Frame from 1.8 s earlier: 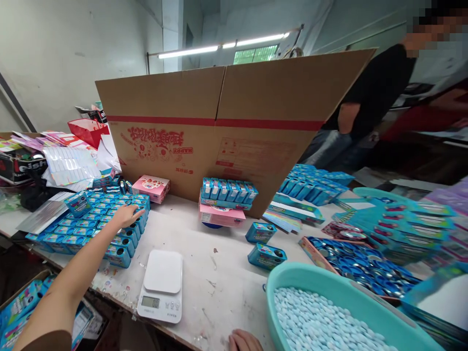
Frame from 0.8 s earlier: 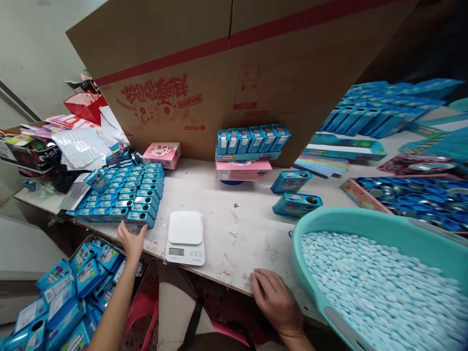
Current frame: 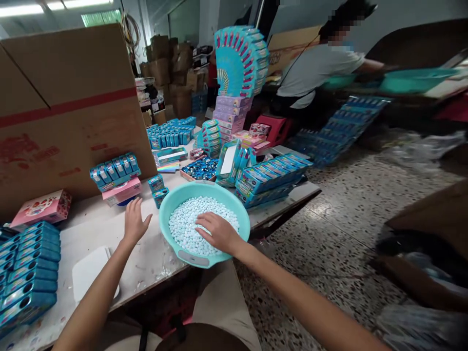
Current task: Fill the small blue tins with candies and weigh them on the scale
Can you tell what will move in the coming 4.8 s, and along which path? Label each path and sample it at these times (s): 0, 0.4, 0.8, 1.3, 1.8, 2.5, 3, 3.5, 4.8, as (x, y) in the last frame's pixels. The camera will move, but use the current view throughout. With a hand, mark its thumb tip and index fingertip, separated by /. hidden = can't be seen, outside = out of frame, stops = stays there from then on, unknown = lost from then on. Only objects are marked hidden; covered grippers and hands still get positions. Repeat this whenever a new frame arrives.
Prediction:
small blue candy tin: (160, 197) (159, 202) (84, 264) (74, 268) (167, 210) (170, 207) (120, 236) (71, 264) (81, 276)
left hand: (150, 213)/(142, 199) (158, 208)/(156, 201) (87, 265)/(77, 259) (79, 268)/(69, 262) (173, 212)/(170, 203) (172, 212)/(172, 202) unknown
right hand: (197, 230)/(194, 226) (220, 233)/(217, 229) (212, 242)/(210, 238) (209, 250)/(208, 246) (212, 241)/(208, 239) (209, 237)/(206, 235) unknown

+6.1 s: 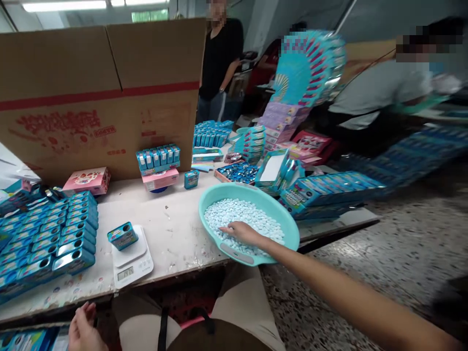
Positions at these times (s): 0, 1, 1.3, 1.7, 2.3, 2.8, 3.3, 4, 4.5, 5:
handful of pale blue candies: hidden (137, 214) (129, 220) (125, 223) (138, 213) (142, 213) (130, 217) (130, 219) (128, 223) (128, 223)
left hand: (83, 308)/(87, 305) (95, 275)/(106, 272) (97, 276)/(108, 273) (97, 276)/(109, 274) (97, 275)/(109, 272) (96, 273)/(108, 271) (96, 274)/(108, 271) (99, 275)/(110, 274) stops
right hand: (220, 228)/(233, 234) (134, 205)/(134, 207) (124, 204)/(128, 213) (118, 206)/(124, 217) (134, 197)/(137, 207) (139, 196)/(142, 207) (123, 208)/(127, 216) (129, 208)/(125, 213) (125, 208)/(123, 217) (124, 210)/(123, 219)

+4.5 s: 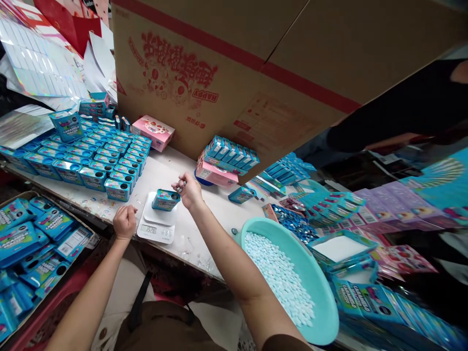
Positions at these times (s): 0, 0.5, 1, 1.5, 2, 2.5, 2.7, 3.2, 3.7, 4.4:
small blue candy tin: (166, 200) (166, 200) (166, 200) (166, 200) (166, 200) (163, 164) (158, 146) (166, 144) (162, 144) (162, 144)
small blue candy tin: (242, 194) (242, 194) (242, 194) (242, 194) (242, 194) (242, 194) (242, 194) (242, 194) (249, 183) (176, 189)
left hand: (131, 208)/(137, 212) (131, 207)/(137, 212) (131, 207)/(138, 212) (132, 207)/(138, 212) (144, 204)/(143, 198) (163, 169)/(166, 161) (158, 148)/(161, 142) (174, 145)/(171, 137) (259, 192)/(265, 179) (191, 197)/(192, 185)
right hand: (186, 170)/(181, 177) (184, 171)/(181, 179) (188, 170)/(184, 177) (187, 169)/(183, 178) (235, 187)/(230, 203) unknown

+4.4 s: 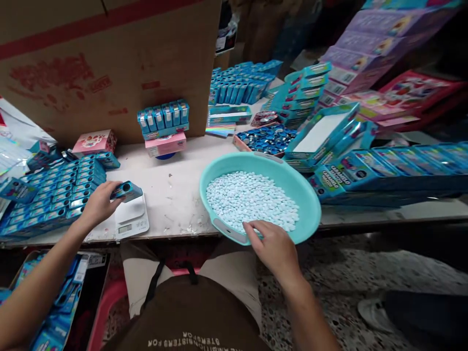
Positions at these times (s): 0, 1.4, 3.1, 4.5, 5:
small blue candy tin: (127, 191) (120, 203) stops
left hand: (125, 195)/(125, 184) (111, 205)/(106, 191) (110, 229)/(109, 222) (99, 230)/(114, 224) (97, 235)/(113, 226)
right hand: (244, 225)/(245, 231) (241, 228)/(244, 238) (212, 200)/(220, 207) (122, 169)/(124, 177) (116, 172)/(118, 179)

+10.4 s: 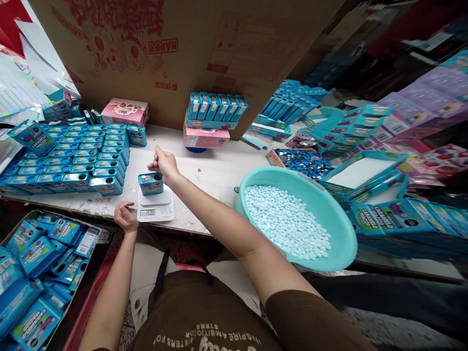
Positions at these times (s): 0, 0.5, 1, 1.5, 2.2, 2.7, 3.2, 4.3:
right hand: (154, 145)/(156, 157) (157, 144)/(158, 156) (156, 147)/(156, 158) (152, 146)/(153, 160) (150, 153)/(149, 167) (143, 167)/(144, 174) (217, 172)/(204, 174) (267, 211)/(262, 208)

